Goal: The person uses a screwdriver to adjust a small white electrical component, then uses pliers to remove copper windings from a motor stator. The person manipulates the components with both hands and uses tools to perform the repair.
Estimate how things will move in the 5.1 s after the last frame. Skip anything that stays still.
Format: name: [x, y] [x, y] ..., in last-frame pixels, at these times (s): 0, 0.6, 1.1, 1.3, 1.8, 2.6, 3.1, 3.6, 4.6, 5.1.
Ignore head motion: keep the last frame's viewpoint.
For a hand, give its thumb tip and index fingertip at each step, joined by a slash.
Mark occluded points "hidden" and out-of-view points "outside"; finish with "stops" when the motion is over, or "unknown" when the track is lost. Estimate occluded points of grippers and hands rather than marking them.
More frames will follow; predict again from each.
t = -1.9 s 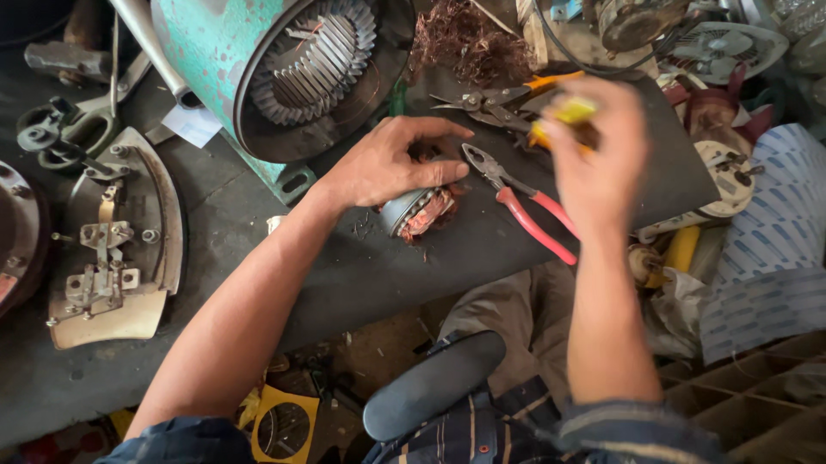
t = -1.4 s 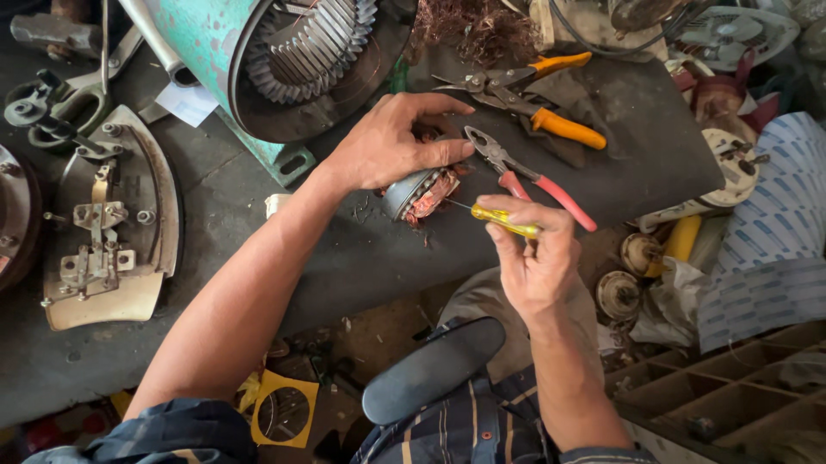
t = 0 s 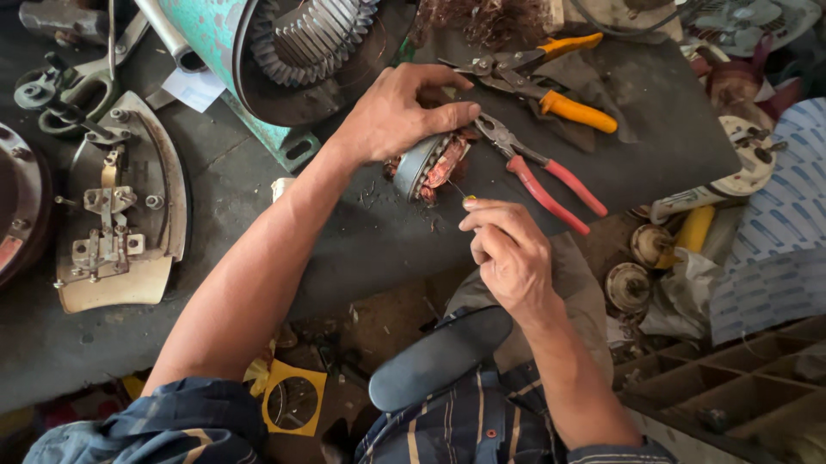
small motor stator with copper windings: [430, 165] [418, 172] [423, 172] [420, 170] [419, 171] [453, 204] [448, 211] [460, 209] [469, 206] [453, 197]
yellow-handled screwdriver: [471, 202] [550, 216] [482, 222] [440, 223] [515, 204] [517, 210] [505, 227] [519, 226] [529, 213] [510, 203]
left hand: [473, 114]/[463, 90] [464, 138]/[477, 88] [468, 122]/[480, 91] [464, 118]/[471, 89] [462, 120]/[474, 79] [469, 163]/[472, 127] [439, 175]/[482, 131] [448, 204]/[482, 126] [433, 187]/[435, 177] [408, 159]/[406, 165]
right hand: [484, 236]/[481, 245] [542, 207]/[551, 182] [467, 207]/[456, 206] [448, 231]/[437, 211] [488, 192]/[486, 183] [498, 200]/[493, 173] [468, 210]/[483, 196] [481, 206]/[509, 200] [481, 199]/[521, 190] [455, 204]/[500, 177]

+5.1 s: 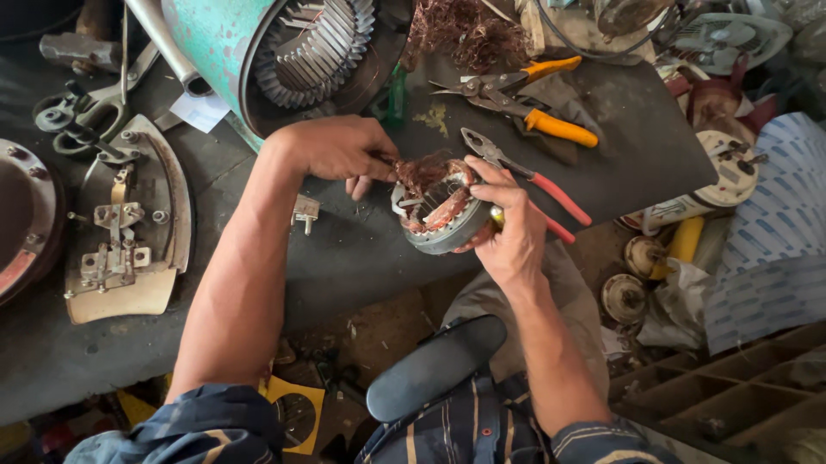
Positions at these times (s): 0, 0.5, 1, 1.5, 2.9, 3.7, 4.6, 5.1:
small motor stator with copper windings: [444, 210] [457, 210] [452, 215] [449, 212] [432, 206] [427, 209] [448, 215] [455, 226]
yellow-handled screwdriver: [497, 215] [513, 211] [505, 214] [504, 205] [500, 160] [466, 113] stops
left hand: [401, 175]/[399, 181] [420, 207]/[446, 142] [431, 202]/[457, 130] [416, 206]/[442, 128] [438, 193]/[449, 134] [441, 191]/[436, 152] [469, 222]/[473, 157] [470, 225]/[482, 152]
right hand: [446, 217]/[486, 191] [464, 203]/[503, 189] [457, 209]/[494, 192] [464, 201]/[488, 187] [475, 162]/[481, 120] [397, 261]/[410, 231] [444, 275]/[441, 263] [441, 285]/[458, 279]

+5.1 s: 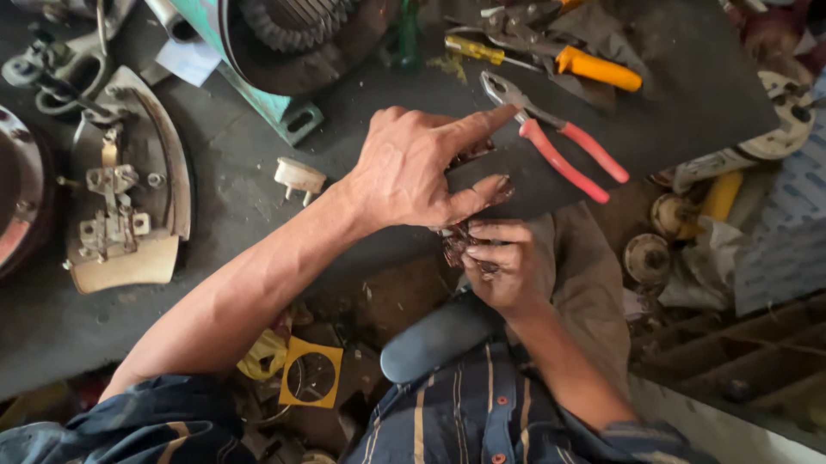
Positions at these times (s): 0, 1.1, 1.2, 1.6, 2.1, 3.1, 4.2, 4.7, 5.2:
small motor stator with copper windings: [475, 184] [464, 175] [463, 174] [461, 175] [462, 178] [445, 176] [451, 178] [450, 174] [435, 150]
left hand: [492, 183]/[507, 98] [507, 144]/[502, 108] [502, 145]/[505, 107] [491, 155]/[502, 85] [490, 159]/[499, 79] [461, 157]/[474, 92] [474, 169]/[487, 97] [472, 160]/[483, 85] [434, 130]/[451, 63]
right hand: [459, 248]/[477, 243] [465, 230]/[468, 216] [469, 231]/[475, 214] [479, 240]/[484, 225] [467, 251]/[480, 228] [468, 311]/[455, 257] [388, 354]/[401, 309] [390, 320]/[417, 296] [493, 78]/[503, 47]

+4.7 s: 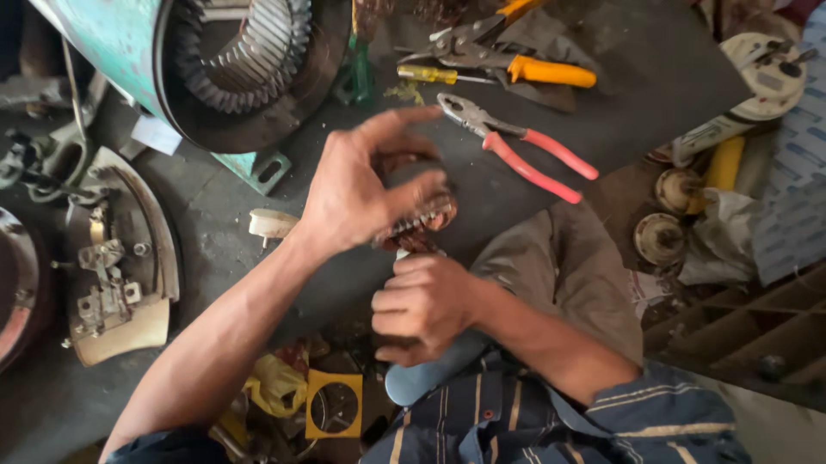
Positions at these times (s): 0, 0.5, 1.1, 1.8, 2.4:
small motor stator with copper windings: [416, 200] [396, 179] [405, 180] [401, 177] [400, 175]
yellow-handled screwdriver: [441, 76] [441, 76] [425, 60] [483, 217] [475, 218]
left hand: [434, 183]/[432, 111] [390, 162]/[398, 95] [389, 187]/[403, 83] [388, 190]/[402, 91] [390, 196]/[404, 96]
right hand: [384, 348]/[407, 321] [447, 98]/[451, 68] [433, 60]/[436, 38] [486, 224]/[486, 205] [474, 224]/[474, 203]

